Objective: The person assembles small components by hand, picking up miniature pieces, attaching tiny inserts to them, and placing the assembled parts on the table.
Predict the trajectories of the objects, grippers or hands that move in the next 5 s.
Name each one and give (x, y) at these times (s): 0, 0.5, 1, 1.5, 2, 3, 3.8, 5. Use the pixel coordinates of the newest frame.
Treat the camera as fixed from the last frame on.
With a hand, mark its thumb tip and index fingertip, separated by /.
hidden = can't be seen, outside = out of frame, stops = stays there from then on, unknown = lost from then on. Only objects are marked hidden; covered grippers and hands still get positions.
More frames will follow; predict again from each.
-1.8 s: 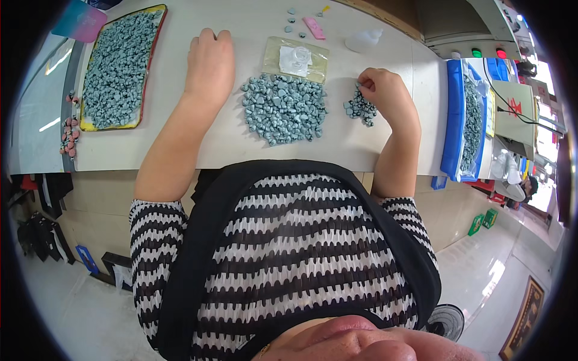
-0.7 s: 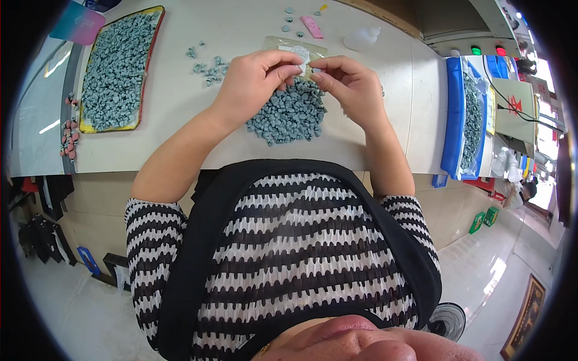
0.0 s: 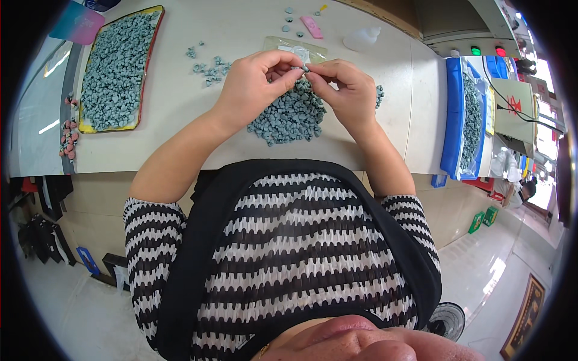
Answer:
small grey-blue miniature piece: (306, 69) (306, 69) (309, 54) (314, 53) (306, 62) hidden hidden hidden
small grey-blue miniature piece: hidden hidden hidden hidden hidden hidden (350, 67) (307, 52)
tiny grey-blue insert: (302, 68) (301, 69) (290, 61) (291, 59) (300, 61) hidden hidden hidden
left hand: (295, 73)/(297, 64) (295, 76)/(297, 65) (282, 62)/(286, 60) (285, 61)/(287, 59) (296, 65)/(294, 60) (286, 85)/(283, 77) (224, 53)/(224, 47) (268, 54)/(274, 45)
right hand: (309, 77)/(308, 65) (308, 79)/(308, 70) (318, 66)/(312, 54) (316, 63)/(315, 54) (310, 67)/(307, 67) (359, 79)/(360, 73) (349, 70)/(350, 63) (315, 67)/(312, 53)

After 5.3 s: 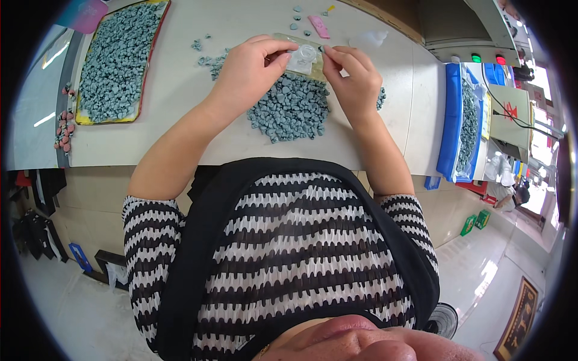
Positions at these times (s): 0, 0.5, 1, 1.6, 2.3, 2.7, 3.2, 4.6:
small grey-blue miniature piece: (322, 49) (319, 54) (316, 55) (315, 65) (310, 72) (320, 68) (313, 64) (307, 77)
tiny grey-blue insert: (290, 51) (295, 53) (304, 58) (312, 65) hidden hidden hidden hidden
left hand: (284, 56)/(292, 49) (293, 57)/(294, 49) (302, 62)/(301, 59) (304, 65)/(303, 78) (305, 70)/(302, 82) (309, 73)/(304, 76) (302, 67)/(300, 75) (300, 78)/(291, 77)
right hand: (323, 59)/(326, 49) (325, 58)/(319, 58) (320, 64)/(321, 58) (319, 72)/(323, 63) (313, 78)/(317, 75) (321, 73)/(326, 66) (315, 74)/(315, 66) (315, 83)/(315, 76)

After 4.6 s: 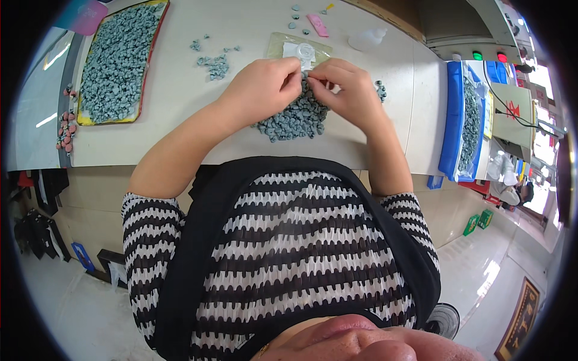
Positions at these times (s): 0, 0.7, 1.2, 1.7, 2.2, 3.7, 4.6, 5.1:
small grey-blue miniature piece: hidden hidden (355, 65) (316, 67) (310, 65) (317, 55) (309, 65) (311, 64)
tiny grey-blue insert: hidden hidden hidden (312, 71) (307, 64) (299, 58) (306, 64) hidden
left hand: (299, 77)/(290, 77) (230, 51)/(235, 45) (269, 48)/(266, 41) (308, 78)/(310, 69) (300, 66)/(303, 58) (291, 62)/(292, 59) (302, 67)/(301, 60) (303, 67)/(302, 61)
right hand: (314, 82)/(314, 75) (378, 84)/(380, 81) (362, 67)/(364, 59) (317, 71)/(320, 62) (315, 71)/(314, 61) (320, 62)/(322, 55) (309, 72)/(313, 69) (311, 73)/(315, 70)

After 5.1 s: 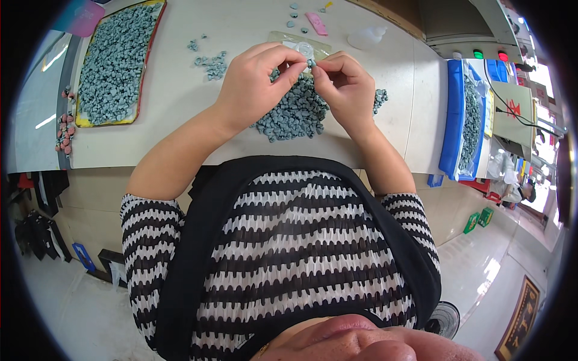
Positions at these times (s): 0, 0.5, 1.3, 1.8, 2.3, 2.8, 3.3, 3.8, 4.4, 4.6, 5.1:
left hand: (303, 66)/(301, 60) (302, 67)/(302, 62) (301, 65)/(300, 59) (301, 62)/(295, 60) (300, 62)/(295, 62) (299, 61)/(295, 61) (301, 63)/(298, 61) (310, 74)/(311, 56) (307, 72)/(311, 57) (303, 65)/(310, 54) (299, 62)/(313, 51)

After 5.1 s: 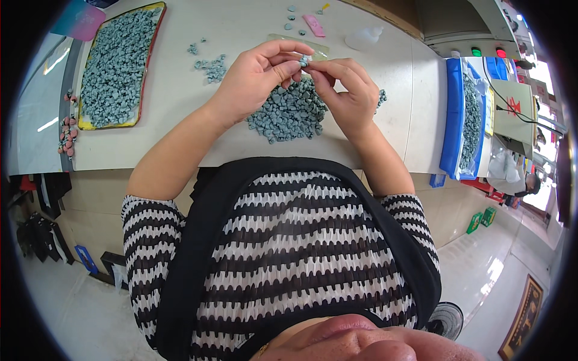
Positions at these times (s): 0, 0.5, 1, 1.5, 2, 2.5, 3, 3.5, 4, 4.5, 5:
small grey-blue miniature piece: hidden hidden hidden hidden hidden (352, 79) (329, 56) (307, 63) (313, 54) stops
tiny grey-blue insert: hidden hidden hidden hidden hidden hidden (253, 47) (302, 64) (293, 58) (295, 57) (298, 58)
left hand: (296, 64)/(310, 53) (300, 69)/(309, 56) (302, 73)/(305, 56) (294, 70)/(303, 59) (299, 96)/(301, 77) (226, 60)/(229, 54) (247, 51)/(247, 42) (297, 67)/(301, 62) (289, 63)/(296, 58) stops
right hand: (313, 72)/(313, 63) (311, 75)/(313, 66) (312, 73)/(315, 64) (323, 64)/(322, 57) (356, 87)/(358, 79) (352, 84)/(350, 77) (331, 61)/(331, 54) (307, 70)/(311, 62) (319, 63)/(318, 53) (317, 65)/(312, 53) (317, 60)/(314, 57)

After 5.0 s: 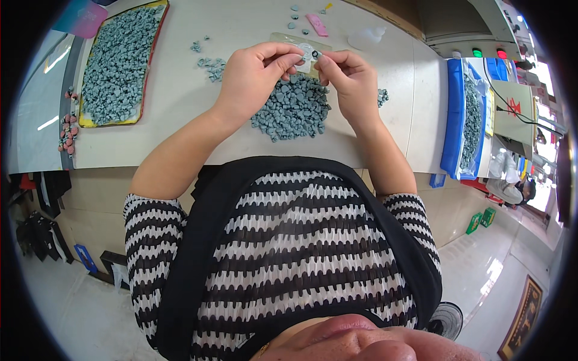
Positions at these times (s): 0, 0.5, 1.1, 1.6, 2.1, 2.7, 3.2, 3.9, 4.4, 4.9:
small grey-blue miniature piece: hidden hidden hidden hidden (359, 86) (351, 66) (346, 58) (334, 53) (329, 53) (317, 45)
tiny grey-blue insert: (302, 57) (306, 57) (312, 62) hidden hidden hidden hidden hidden hidden hidden
left hand: (294, 58)/(299, 54) (301, 60)/(300, 56) (306, 65)/(307, 59) (302, 93)/(303, 83) (210, 35)/(208, 17) (216, 72)/(221, 32) (244, 49)/(252, 33) (242, 41)/(250, 30) (247, 41)/(251, 28) (271, 27)/(276, 19)
right hand: (321, 59)/(318, 56) (313, 64)/(313, 62) (314, 71)/(321, 68) (359, 74)/(358, 67) (364, 88)/(360, 81) (356, 73)/(351, 63) (352, 64)/(348, 54) (339, 61)/(336, 50) (333, 61)/(332, 50) (321, 57)/(319, 44)

